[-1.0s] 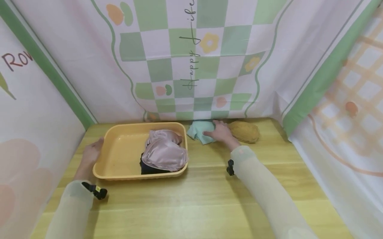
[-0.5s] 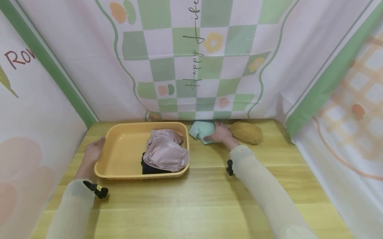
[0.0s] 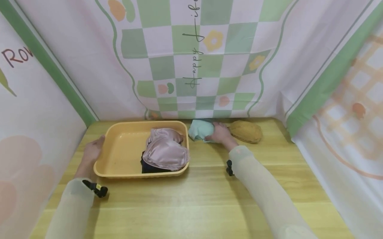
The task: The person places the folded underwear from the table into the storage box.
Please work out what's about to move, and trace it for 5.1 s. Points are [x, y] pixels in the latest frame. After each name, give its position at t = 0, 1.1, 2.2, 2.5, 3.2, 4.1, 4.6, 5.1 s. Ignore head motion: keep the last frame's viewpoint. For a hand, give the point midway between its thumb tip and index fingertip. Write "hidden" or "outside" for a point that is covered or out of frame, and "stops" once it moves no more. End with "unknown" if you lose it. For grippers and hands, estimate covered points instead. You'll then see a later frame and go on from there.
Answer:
mint green folded underwear: [202, 129] [204, 125] [201, 117] [199, 116] [188, 118] [171, 124] [162, 128] [161, 133]
right hand: [217, 131] [218, 130] [215, 124] [214, 123] [204, 123] [184, 129] [175, 127] [175, 132]

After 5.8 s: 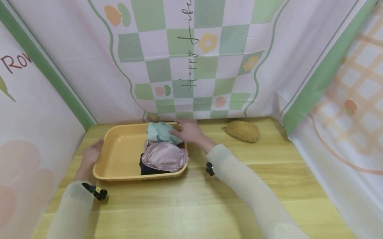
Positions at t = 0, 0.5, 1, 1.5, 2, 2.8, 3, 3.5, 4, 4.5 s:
right hand: [180, 125] [189, 122] [195, 121] [201, 120] [207, 121] [215, 120] [217, 120] [220, 121] [226, 121] [233, 120]

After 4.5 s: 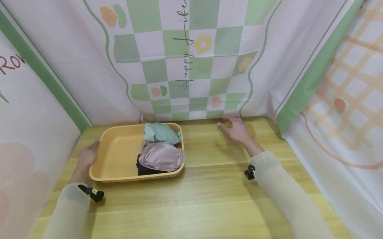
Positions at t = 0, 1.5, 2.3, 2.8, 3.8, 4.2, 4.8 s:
mustard yellow folded underwear: [247, 129] [236, 129] [234, 127] [231, 128] [226, 123] [222, 122] [214, 123]
right hand: [229, 120] [249, 123] [249, 130] [246, 132] [237, 131] [233, 132] [224, 133]

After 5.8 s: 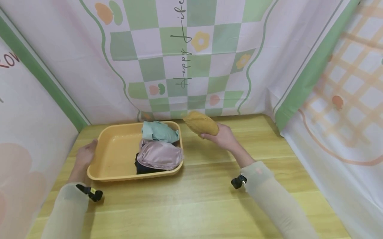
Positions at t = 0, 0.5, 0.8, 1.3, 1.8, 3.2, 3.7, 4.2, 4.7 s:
mustard yellow folded underwear: [201, 124] [194, 126] [190, 126] [181, 129] [174, 131] [147, 136] [136, 142] [121, 150] [110, 156]
right hand: [211, 132] [204, 133] [200, 134] [192, 136] [185, 139] [162, 145] [153, 152] [141, 158] [134, 162]

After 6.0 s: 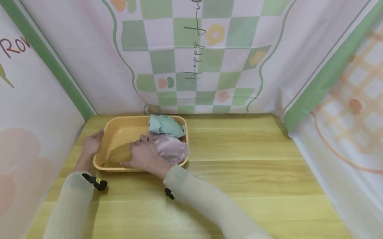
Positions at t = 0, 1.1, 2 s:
right hand: [136, 156] [135, 161] [151, 160]

